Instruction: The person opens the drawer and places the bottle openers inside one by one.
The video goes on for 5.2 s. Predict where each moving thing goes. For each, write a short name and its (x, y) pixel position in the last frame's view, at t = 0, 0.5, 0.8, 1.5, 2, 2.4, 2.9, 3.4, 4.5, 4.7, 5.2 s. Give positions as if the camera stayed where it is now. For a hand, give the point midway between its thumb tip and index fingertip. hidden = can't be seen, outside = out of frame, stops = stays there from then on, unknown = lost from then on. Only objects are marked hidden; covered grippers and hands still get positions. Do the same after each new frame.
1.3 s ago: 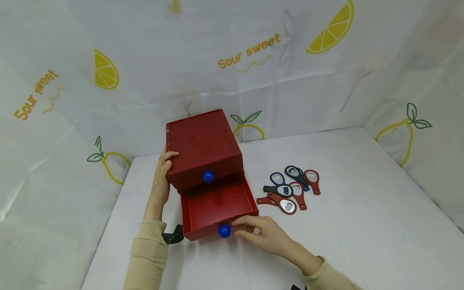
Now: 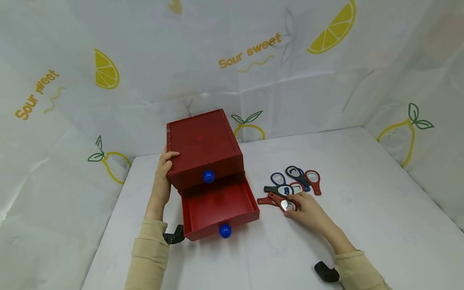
red bottle opener: (283, 203) (285, 204) (284, 199) (241, 195) (213, 203) (211, 207) (210, 213) (210, 216) stops
right hand: (292, 206) (295, 208) (294, 204) (252, 201) (224, 206) (221, 209) (218, 214) (219, 217) (217, 215) (214, 213) (220, 204)

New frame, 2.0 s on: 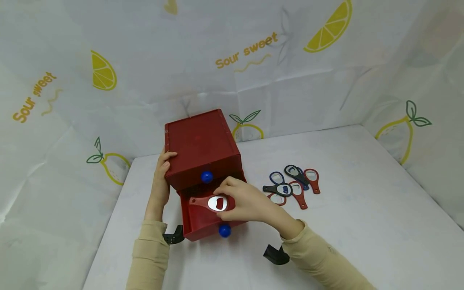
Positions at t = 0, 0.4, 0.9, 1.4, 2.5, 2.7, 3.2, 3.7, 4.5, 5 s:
red bottle opener: (210, 203) (209, 207) (208, 213) (208, 216) stops
right hand: (222, 206) (219, 209) (216, 214) (217, 217) (215, 215) (213, 213) (218, 204) (254, 184) (305, 195) (310, 205)

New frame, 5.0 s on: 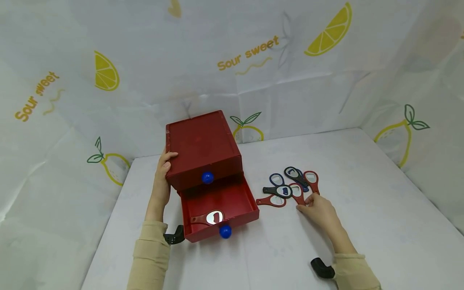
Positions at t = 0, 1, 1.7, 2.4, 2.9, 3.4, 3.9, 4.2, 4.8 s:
red bottle opener: (298, 196) (303, 187) (263, 185) (217, 202) (206, 205) stops
right hand: (309, 207) (318, 199) (283, 195) (233, 203) (221, 207) (221, 207) (219, 205) (218, 202) (256, 180)

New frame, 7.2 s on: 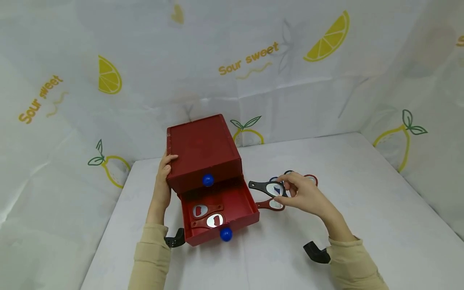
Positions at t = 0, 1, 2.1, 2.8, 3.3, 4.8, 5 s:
red middle drawer with blue knob: (227, 212) (227, 212) (227, 212) (227, 212) (227, 212) (208, 200) (207, 197)
black bottle opener: (269, 188) (211, 205) (209, 215) (210, 215) (210, 215) hidden hidden
right hand: (283, 194) (223, 206) (220, 212) (224, 205) (237, 226) (219, 203) (218, 198)

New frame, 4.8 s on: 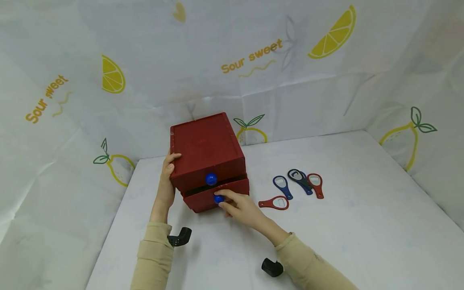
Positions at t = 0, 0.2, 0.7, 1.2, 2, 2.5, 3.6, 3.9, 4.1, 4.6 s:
red bottom drawer with blue knob: hidden (211, 206) (211, 206) (213, 206) (218, 208) (222, 215) (226, 222) stops
right hand: (222, 202) (221, 197) (226, 198) (226, 208) (227, 215) (231, 229) (235, 247) (241, 245) (252, 235) (276, 204)

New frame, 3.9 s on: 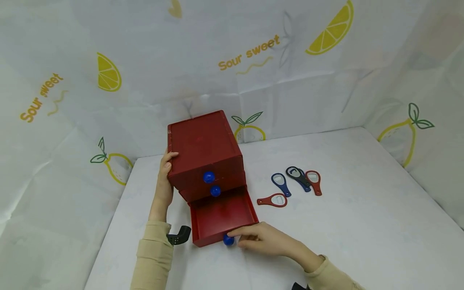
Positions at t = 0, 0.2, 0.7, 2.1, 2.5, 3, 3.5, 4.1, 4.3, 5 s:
red bottle opener: (273, 200) (273, 200) (273, 200) (272, 200) (261, 197) (225, 209) (217, 213) stops
right hand: (239, 243) (250, 233) (274, 202) (284, 204) (273, 202) (237, 211) (228, 213) (226, 218) (226, 215) (228, 212)

